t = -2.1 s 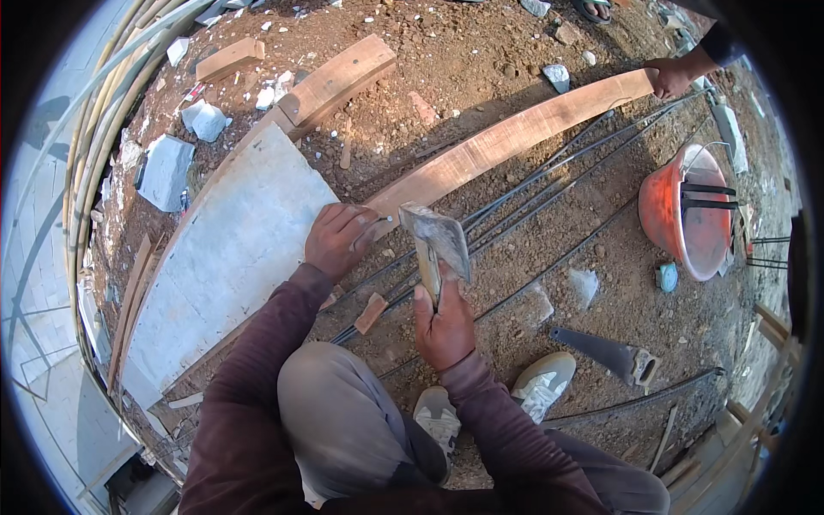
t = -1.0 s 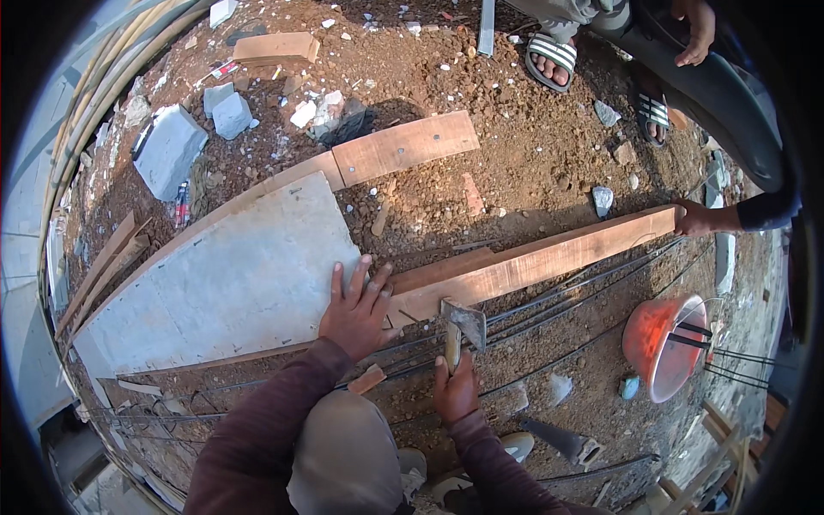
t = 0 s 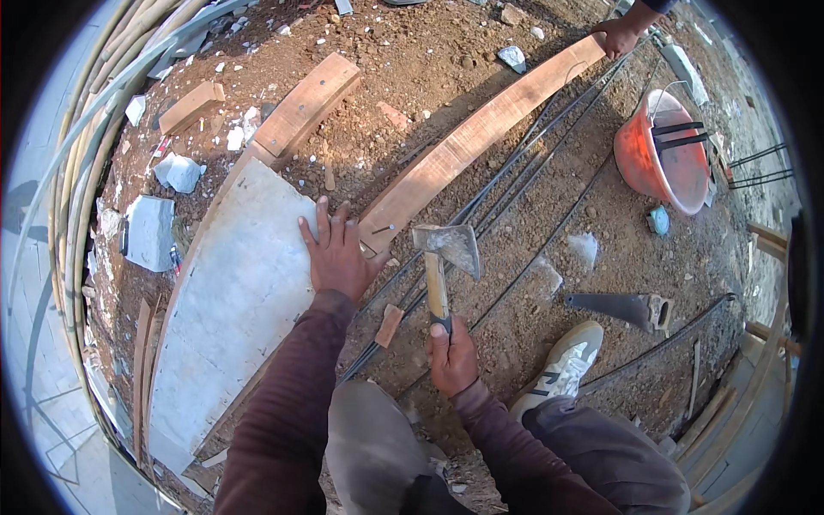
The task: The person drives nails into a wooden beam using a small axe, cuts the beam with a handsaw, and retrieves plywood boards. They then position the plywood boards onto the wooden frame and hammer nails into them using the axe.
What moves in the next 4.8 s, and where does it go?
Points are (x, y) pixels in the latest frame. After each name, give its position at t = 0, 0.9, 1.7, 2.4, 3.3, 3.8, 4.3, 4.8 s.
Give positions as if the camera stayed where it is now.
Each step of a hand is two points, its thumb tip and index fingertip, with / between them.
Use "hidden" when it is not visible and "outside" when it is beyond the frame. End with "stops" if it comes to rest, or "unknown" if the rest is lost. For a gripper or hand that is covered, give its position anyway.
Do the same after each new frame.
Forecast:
small axe with wooden handle: (435, 273) (453, 241) (437, 245) (410, 250) (633, 293) (434, 255) (395, 256) (441, 241)
right hand: (441, 317)/(437, 319) (451, 301)/(452, 300) (428, 309)/(435, 311) (427, 311)/(436, 310) (477, 317)/(474, 298) (443, 306)/(450, 301) (414, 306)/(432, 305) (447, 304)/(451, 306)

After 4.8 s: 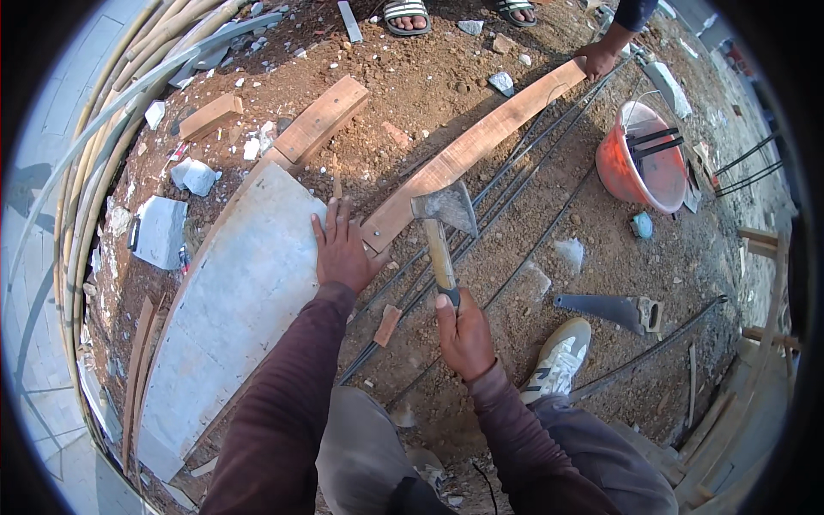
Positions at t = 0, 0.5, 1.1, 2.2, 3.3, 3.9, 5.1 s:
small axe with wooden handle: (436, 241) (396, 260) (392, 255) (578, 285) hidden hidden (560, 289)
steel nail: hidden hidden hidden hidden hidden (554, 259) (428, 176)
right hand: (442, 298)/(445, 302) (408, 289)/(418, 283) (415, 298)/(429, 294) (597, 320)/(606, 317) (629, 182)/(633, 174) (562, 267)/(555, 266) (593, 318)/(598, 299)

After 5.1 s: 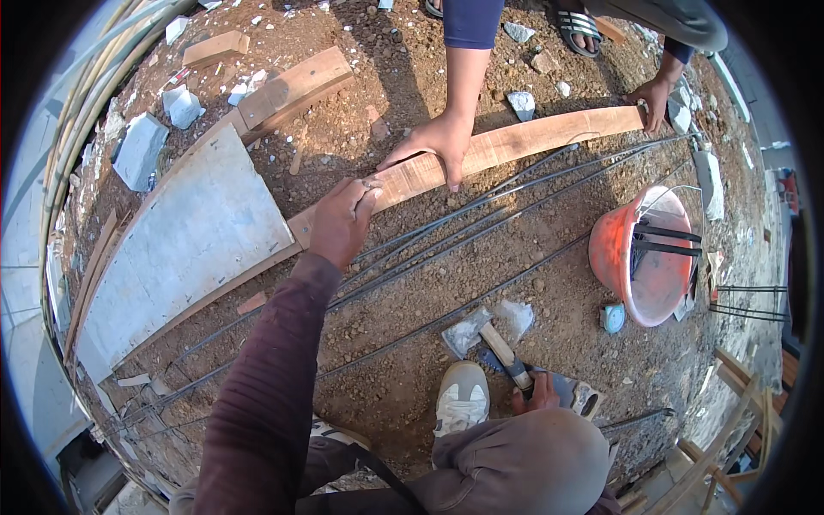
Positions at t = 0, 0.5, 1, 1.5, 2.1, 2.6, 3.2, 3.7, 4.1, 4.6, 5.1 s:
small axe with wooden handle: (496, 344) (427, 222) (418, 215) (538, 273) (415, 231) (427, 218) (717, 266) (712, 389) (737, 359) (593, 308) (413, 228)
left hand: (374, 192)/(374, 184) (380, 198)/(376, 189) (380, 199)/(377, 192) (352, 224)/(332, 185) (353, 219)/(333, 183) (345, 214)/(336, 184) (350, 219)/(337, 190) (353, 219)/(337, 186) (347, 217)/(338, 190) (348, 218)/(337, 190) (353, 221)/(339, 190)
right hand: (517, 388)/(531, 370) (458, 293)/(463, 280) (450, 290)/(458, 286) (481, 309)/(473, 295) (452, 290)/(466, 284) (464, 268)/(478, 274) (563, 313)/(545, 278) (573, 329)/(551, 286) (599, 328)/(563, 287) (499, 282)/(501, 266) (454, 281)/(474, 268)

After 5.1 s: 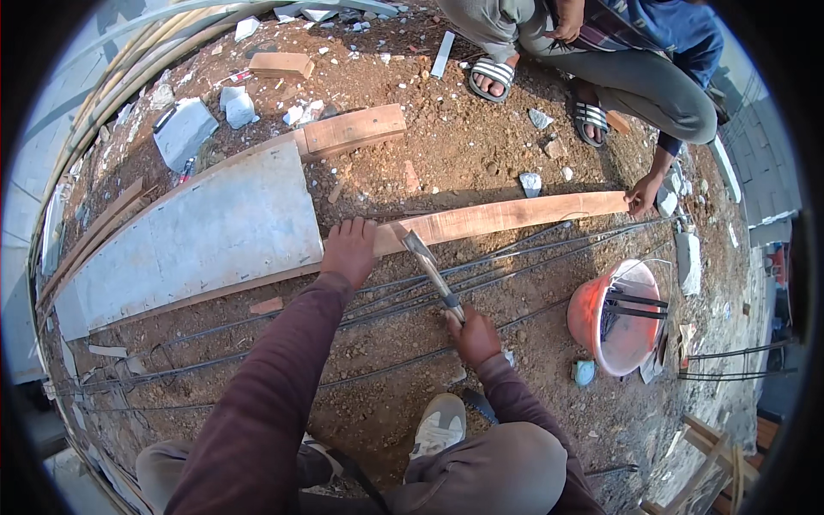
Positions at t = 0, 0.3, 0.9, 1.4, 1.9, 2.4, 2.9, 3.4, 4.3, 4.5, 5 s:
small axe with wooden handle: (430, 269) (702, 399) (435, 259) (761, 357) (521, 320) (547, 361) stops
handsaw: (482, 406) (482, 406) (482, 406) (482, 406) (482, 406) (482, 406) (522, 421) (502, 422) (622, 408) (611, 375) (560, 339)
left hand: (374, 255)/(370, 226) (375, 261)/(368, 223) (377, 266)/(370, 204) (299, 242)/(284, 210) (362, 266)/(354, 227) (383, 229)/(380, 218) (398, 257)/(392, 210) (408, 251)/(380, 218) (414, 254)/(390, 225) (414, 253)/(385, 229) (376, 135)/(360, 115)
right hand: (460, 313)/(475, 307) (588, 360)/(569, 322) (473, 313)/(489, 301) (726, 386)/(700, 291) (519, 369)/(526, 369) (501, 450)/(521, 442) (548, 454)/(559, 451) (580, 486)/(584, 482) (642, 465)/(640, 463) (637, 454)/(635, 450) (621, 418)/(621, 405)

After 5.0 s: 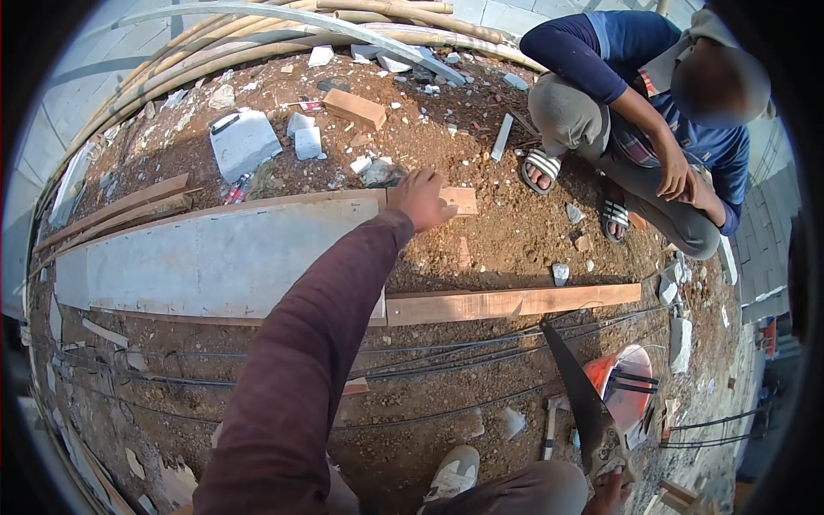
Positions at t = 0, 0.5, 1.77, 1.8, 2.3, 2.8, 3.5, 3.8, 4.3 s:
handsaw: (585, 404) (589, 417) (526, 366) (522, 364) (488, 366) (487, 345) (495, 379) (493, 359) (498, 393)
wooden beam frame with grey plywood panel: (245, 261) (246, 257) (272, 291) (269, 294) (264, 301) (273, 296) (275, 304) (274, 299) (275, 287)
left hand: (449, 212)/(436, 189) (383, 183)/(356, 196) (378, 272)/(330, 225) (377, 274)/(330, 226) (371, 290)/(338, 229) (367, 288)/(333, 229) (367, 286)/(331, 227) (367, 274)/(333, 213) (363, 257)/(332, 203)
right hand: (613, 470)/(613, 461) (616, 476)/(612, 478) (558, 431)/(552, 424) (550, 429)/(545, 421) (497, 424)/(504, 418) (495, 407)/(500, 410) (505, 416)/(509, 418) (506, 400)/(509, 404) (504, 426)/(509, 424)

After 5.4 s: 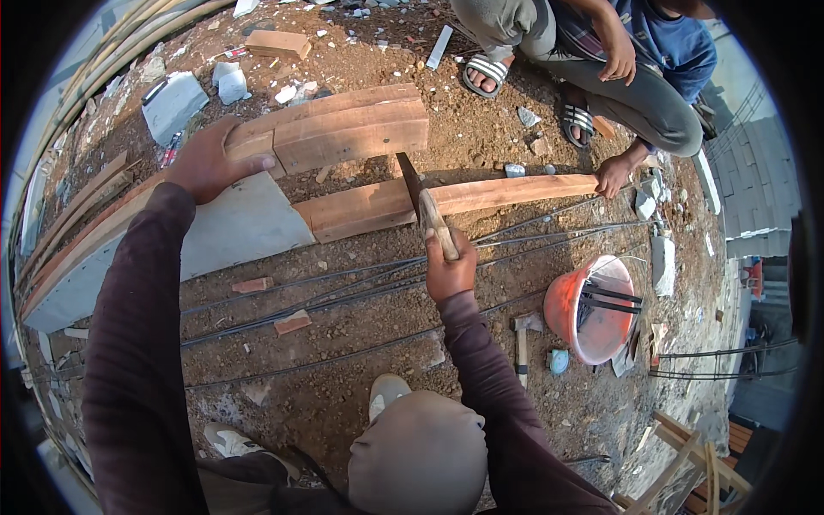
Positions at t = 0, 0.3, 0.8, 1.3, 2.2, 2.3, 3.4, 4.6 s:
handsaw: (422, 202) (436, 258) (419, 203) (419, 198) (420, 203) (437, 284) (418, 202) (442, 302)
wooden beam frame with grey plywood panel: (203, 225) (206, 218) (206, 218) (208, 216) (209, 212) stops
left hand: (267, 162)/(234, 121) (271, 158)/(240, 118) (270, 155)/(240, 121) (266, 152)/(239, 117) (268, 150)/(239, 117) stops
right hand: (436, 259)/(440, 274) (445, 310)/(451, 317) (433, 265)/(438, 280) (429, 266)/(436, 280) (432, 269)/(436, 285) (445, 323)/(447, 329) (432, 264)/(436, 276) (448, 334)/(451, 342)

